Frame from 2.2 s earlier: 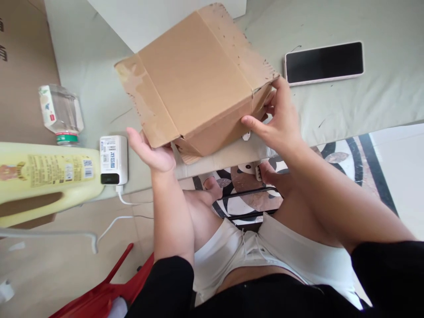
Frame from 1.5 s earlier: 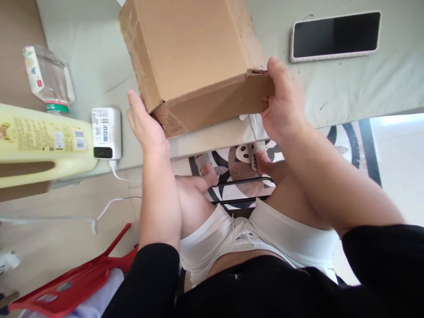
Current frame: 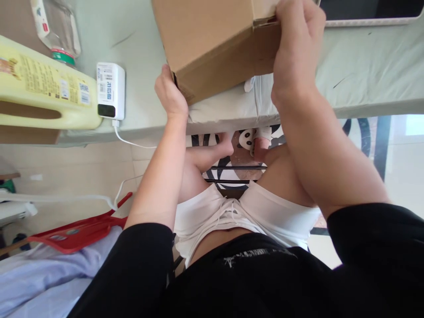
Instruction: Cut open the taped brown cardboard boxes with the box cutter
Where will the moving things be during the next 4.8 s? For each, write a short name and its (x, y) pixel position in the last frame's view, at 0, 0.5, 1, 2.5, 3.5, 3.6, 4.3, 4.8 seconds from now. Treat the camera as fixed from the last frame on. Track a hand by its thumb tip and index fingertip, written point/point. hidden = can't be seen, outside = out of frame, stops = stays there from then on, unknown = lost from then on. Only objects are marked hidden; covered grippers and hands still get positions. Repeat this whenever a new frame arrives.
wide brown cardboard box: (215, 40) (221, 49) (222, 53) (220, 50) (202, 52) (203, 97) (211, 163) (207, 151)
left hand: (156, 65)/(168, 81) (157, 62)/(167, 80) (164, 64)/(168, 84) (163, 66)/(168, 83) (156, 118)/(154, 100) (161, 149)/(159, 132) unknown
right hand: (282, 10)/(293, 32) (288, 27)/(295, 46) (271, 59)/(265, 54) (267, 54)/(268, 68) unknown

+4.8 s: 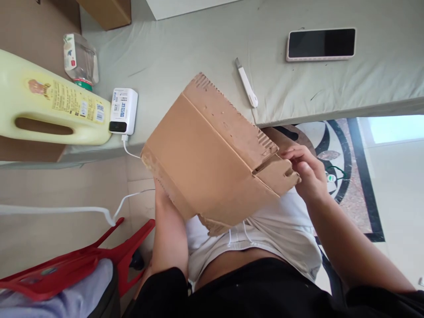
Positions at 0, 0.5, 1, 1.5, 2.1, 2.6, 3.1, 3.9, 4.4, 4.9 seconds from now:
wide brown cardboard box: (215, 155) (211, 146) (236, 140) outside hidden hidden hidden hidden hidden hidden
narrow brown cardboard box with taped seam: (109, 11) (109, 11) (109, 11) (109, 11) (109, 11) (109, 11) (109, 11) (109, 11) (109, 11) (16, 6)
white box cutter: (247, 84) (247, 84) (247, 84) (247, 84) (247, 84) (247, 84) (239, 71) (234, 81) outside outside
left hand: (160, 161)/(174, 159) (162, 156)/(179, 152) (188, 144)/(188, 140) (193, 134)/(208, 132) (177, 129)/(194, 127) (172, 134)/(190, 130) (159, 138)/(182, 133) (167, 99)/(173, 101) (154, 97)/(165, 101) (143, 99)/(163, 99)
right hand: (297, 162)/(283, 160) (281, 154)/(287, 138) (297, 165)/(292, 168) outside outside (313, 63)/(319, 49) (229, 91)/(226, 81) (231, 89)/(226, 89) outside outside

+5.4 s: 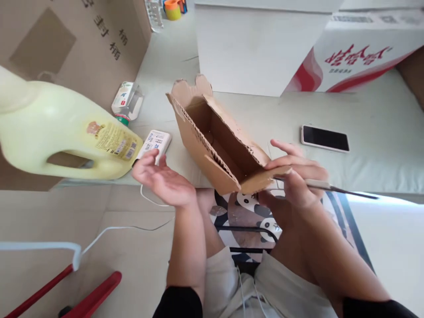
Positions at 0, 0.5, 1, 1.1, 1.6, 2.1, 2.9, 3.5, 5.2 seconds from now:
narrow brown cardboard box with taped seam: (219, 141) (298, 161) (314, 176) (314, 177) (272, 161) (282, 132) (338, 160) (292, 152) (283, 149)
white box cutter: (321, 185) (388, 192) (379, 176) (376, 177) (349, 167) (333, 183) (371, 198) (400, 186) (394, 180)
left hand: (154, 173)/(154, 161) (243, 167)/(238, 147) (265, 175)/(245, 160) (270, 177)/(245, 152) (234, 167)/(238, 153) (238, 174)/(236, 160) (264, 178)/(254, 178) (297, 180)/(287, 171) (306, 197)/(281, 176)
right hand: (288, 168)/(271, 183) (356, 174)/(331, 177) (361, 173)/(368, 151) (357, 173)/(358, 157) (339, 162)/(334, 157) (335, 185)/(307, 167) (372, 194)/(344, 191) (394, 175)/(370, 177) (362, 165)/(345, 174)

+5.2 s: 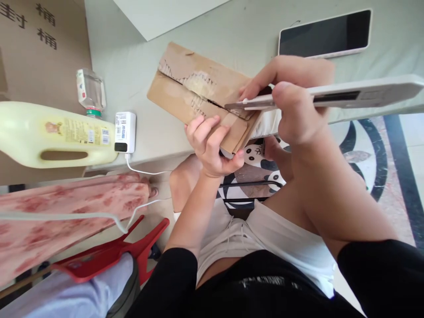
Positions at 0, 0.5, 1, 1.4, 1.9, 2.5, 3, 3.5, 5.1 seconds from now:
narrow brown cardboard box with taped seam: (204, 95) (205, 97) (205, 96) (204, 96) (212, 103) (207, 87) (172, 74) (147, 85) (182, 89)
white box cutter: (325, 97) (330, 103) (336, 109) (341, 114) (392, 48) (279, 56) (259, 79) (232, 95) hidden
left hand: (244, 149)/(224, 130) (245, 160)/(227, 133) (245, 157)/(223, 135) (247, 160)/(232, 135) (243, 159)/(228, 134) (226, 142)/(209, 117) (187, 138)/(169, 114) (111, 115)/(123, 109) (140, 117)/(152, 124)

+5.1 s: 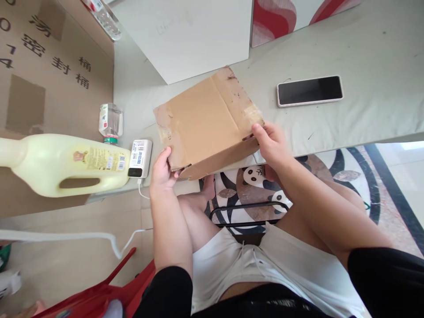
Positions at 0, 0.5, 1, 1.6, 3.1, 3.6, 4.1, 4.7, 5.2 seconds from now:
narrow brown cardboard box with taped seam: (209, 124) (207, 140) (203, 132) (220, 150) hidden hidden hidden hidden hidden
narrow brown cardboard box with notched flaps: hidden hidden hidden hidden (118, 50) (118, 50) (118, 50) (121, 61) (139, 71)
right hand: (249, 126)/(247, 135) (265, 126)/(266, 140) (252, 129)/(251, 135) (253, 123)/(261, 96) unknown

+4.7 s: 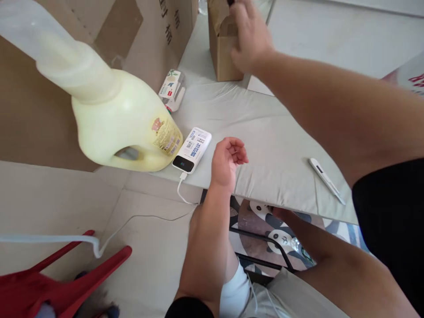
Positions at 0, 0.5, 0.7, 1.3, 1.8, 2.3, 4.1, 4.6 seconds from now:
narrow brown cardboard box with notched flaps: (227, 42) (233, 61) (237, 73) (280, 162) (295, 171) (297, 173) (291, 169) (285, 167)
left hand: (228, 138)/(241, 148) (211, 135)/(225, 143) (204, 140)/(215, 145) (273, 150)/(251, 123) (306, 153)/(305, 150) (274, 155)/(288, 159) (316, 158)/(292, 154) (282, 146)/(283, 133)
right hand: (236, 50)/(233, 15) (238, 41)/(240, 43) (253, 84)/(251, 80) (374, 233)/(364, 226) (393, 232)/(387, 228) (390, 217)/outside (372, 212)/(368, 198) (373, 218)/(358, 198)

